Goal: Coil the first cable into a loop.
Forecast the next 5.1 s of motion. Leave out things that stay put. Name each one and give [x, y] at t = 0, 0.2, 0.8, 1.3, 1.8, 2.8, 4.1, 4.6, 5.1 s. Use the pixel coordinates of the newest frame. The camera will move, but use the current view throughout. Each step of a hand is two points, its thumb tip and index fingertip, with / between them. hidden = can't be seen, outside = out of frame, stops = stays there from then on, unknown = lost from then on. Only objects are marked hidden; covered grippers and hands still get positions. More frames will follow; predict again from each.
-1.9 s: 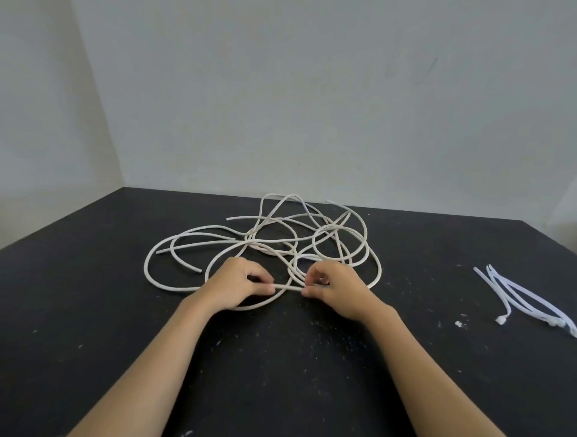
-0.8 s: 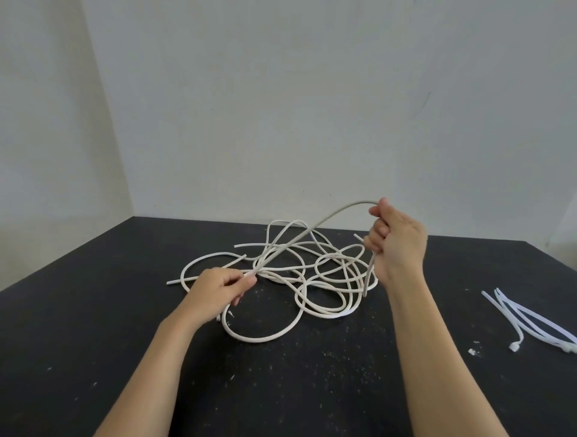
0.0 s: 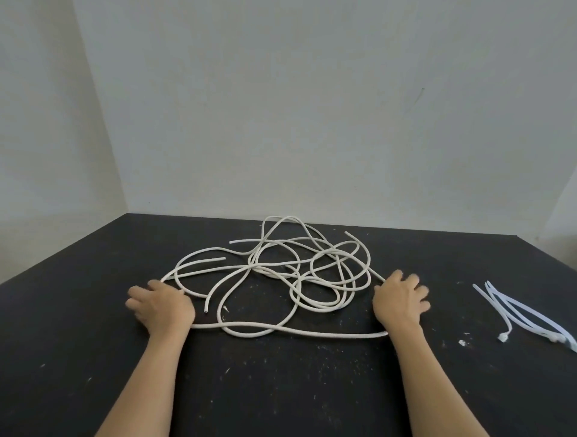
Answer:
white cable: [293, 332] [289, 353] [363, 362] [334, 299] [330, 314] [309, 317] [259, 306] [262, 272] [253, 280]
left hand: [179, 290]/[148, 291] [157, 291]/[157, 297] [216, 241]/[222, 250] [222, 243]/[221, 279] [260, 261]/[261, 277] [228, 258]/[251, 259] [245, 268]/[249, 297] [226, 253]/[232, 269] [163, 258]/[169, 258]
right hand: [380, 285]/[395, 280] [392, 283]/[404, 280] [212, 289]/[218, 304] [301, 202]/[289, 213] [308, 230]/[300, 239] [237, 296]/[249, 312] [275, 303]/[273, 312] [272, 277]/[265, 276] [272, 286]/[283, 298]

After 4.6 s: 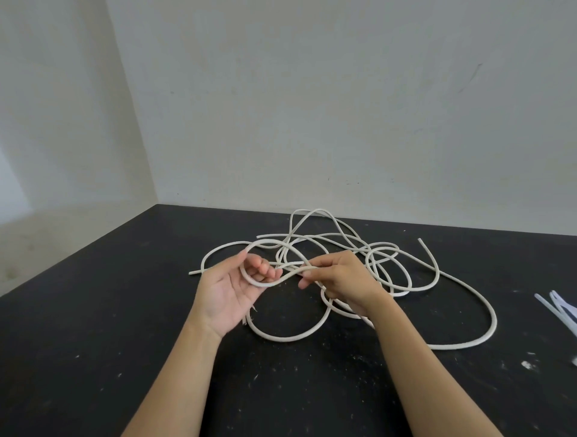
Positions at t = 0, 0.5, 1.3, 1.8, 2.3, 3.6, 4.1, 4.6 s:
white cable: [293, 273] [283, 281] [301, 282] [308, 264] [323, 296] [303, 343] [287, 325] [281, 290]
left hand: [256, 253]/[261, 269] [190, 253]/[196, 253] [202, 280]/[199, 260] [279, 281]/[245, 303] [260, 249]/[272, 275] [259, 270]/[255, 275] [266, 259]/[268, 276] [253, 252]/[250, 259]
right hand: [303, 278]/[295, 276] [304, 289]/[316, 303] [350, 288]/[340, 295] [329, 276]/[325, 282] [280, 264]/[270, 272] [268, 256]/[259, 256] [269, 258]/[263, 255] [287, 252]/[273, 242]

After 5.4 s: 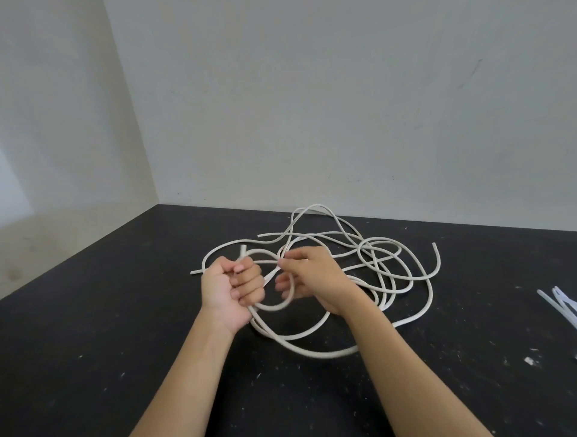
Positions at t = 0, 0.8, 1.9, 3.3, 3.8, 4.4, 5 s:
white cable: [275, 308] [269, 279] [275, 289] [284, 306] [289, 312] [287, 282] [288, 273]
left hand: [240, 267]/[236, 271] [222, 258]/[218, 255] [197, 259]/[187, 256] [234, 233]/[258, 266] [254, 241]/[257, 271] [270, 234]/[274, 268] [292, 262]/[273, 240]
right hand: [278, 262]/[276, 263] [344, 283]/[344, 293] [315, 312]/[339, 328] [285, 243]/[279, 261] [283, 251]/[286, 266] [287, 227]/[289, 259] [278, 232]/[265, 254]

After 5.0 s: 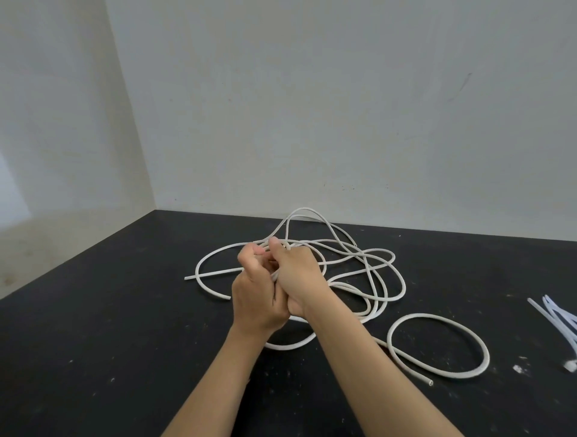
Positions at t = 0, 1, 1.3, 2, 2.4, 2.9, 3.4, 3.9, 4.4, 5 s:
white cable: [279, 279] [293, 234] [285, 257] [260, 263] [256, 260] [248, 248] [244, 252] [241, 251] [222, 243] [256, 268]
left hand: [283, 268]/[265, 246] [278, 245]/[285, 234] [282, 229]/[297, 239] [273, 233]/[253, 244] [254, 228]/[237, 245] [238, 226]/[239, 253] [230, 220]/[228, 243] [220, 218]/[214, 243] [190, 222]/[200, 242] [231, 249]/[233, 256]
right hand: [270, 239]/[257, 260] [316, 199]/[313, 215] [298, 219]/[306, 241] [284, 242]/[294, 258] [291, 244]/[318, 265] [315, 226]/[320, 241] [259, 290]/[258, 294] [303, 240]/[299, 251] [294, 272]/[283, 263] [313, 246]/[306, 238]

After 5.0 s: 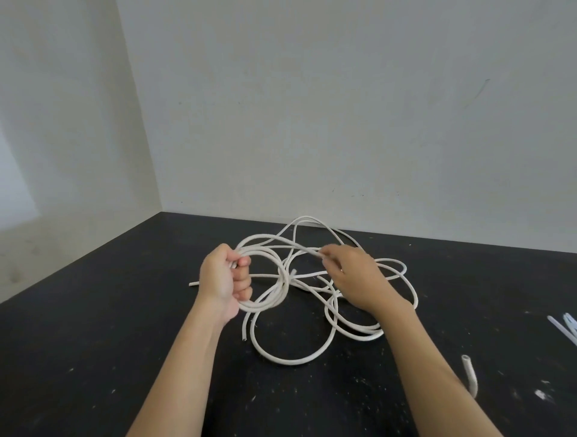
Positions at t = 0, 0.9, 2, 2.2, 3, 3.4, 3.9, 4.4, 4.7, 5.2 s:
white cable: [263, 278] [275, 311] [291, 288] [297, 290] [302, 299] [307, 294] [337, 246] [329, 258] [298, 295] [290, 307]
left hand: [238, 258]/[240, 265] [284, 269]/[279, 300] [284, 255]/[290, 271] [287, 256]/[292, 274] [296, 261]/[288, 285] [268, 250]/[291, 270] [326, 281]/[367, 322] [269, 258]/[285, 258] [283, 260]/[308, 292] [286, 247]/[272, 288]
right hand: [322, 256]/[315, 247] [331, 273]/[336, 277] [298, 254]/[303, 277] [300, 249]/[309, 276] [306, 259]/[292, 276] [285, 256]/[317, 283] [350, 201]/[369, 246] [334, 210]/[358, 247] [283, 253]/[317, 278] [284, 259]/[290, 275]

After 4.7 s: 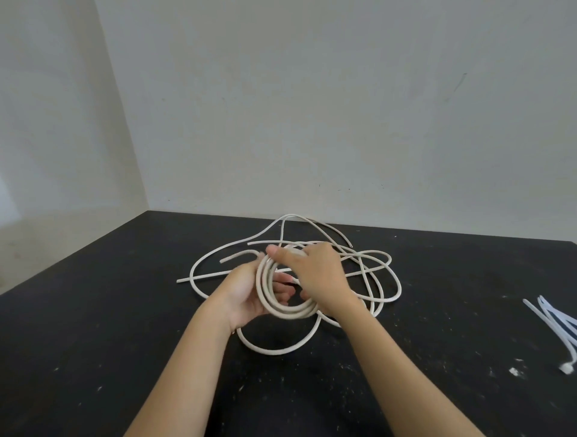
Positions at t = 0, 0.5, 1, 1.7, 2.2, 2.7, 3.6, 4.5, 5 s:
white cable: [284, 287] [276, 298] [258, 303] [256, 272] [260, 273] [292, 295] [292, 297] [302, 286] [297, 293]
left hand: [269, 253]/[293, 283] [271, 240]/[257, 280] [266, 261]/[243, 280] [237, 240]/[230, 265] [238, 246]/[239, 273] [284, 249]/[293, 264] [291, 254]/[284, 286] [291, 255]/[285, 284] [288, 263]/[289, 277]
right hand: [268, 246]/[301, 269] [269, 251]/[276, 268] [277, 264]/[289, 281] [281, 276]/[278, 288] [286, 246]/[266, 266] [311, 254]/[314, 282] [311, 257]/[315, 279] [324, 247]/[309, 274] [314, 261]/[309, 280]

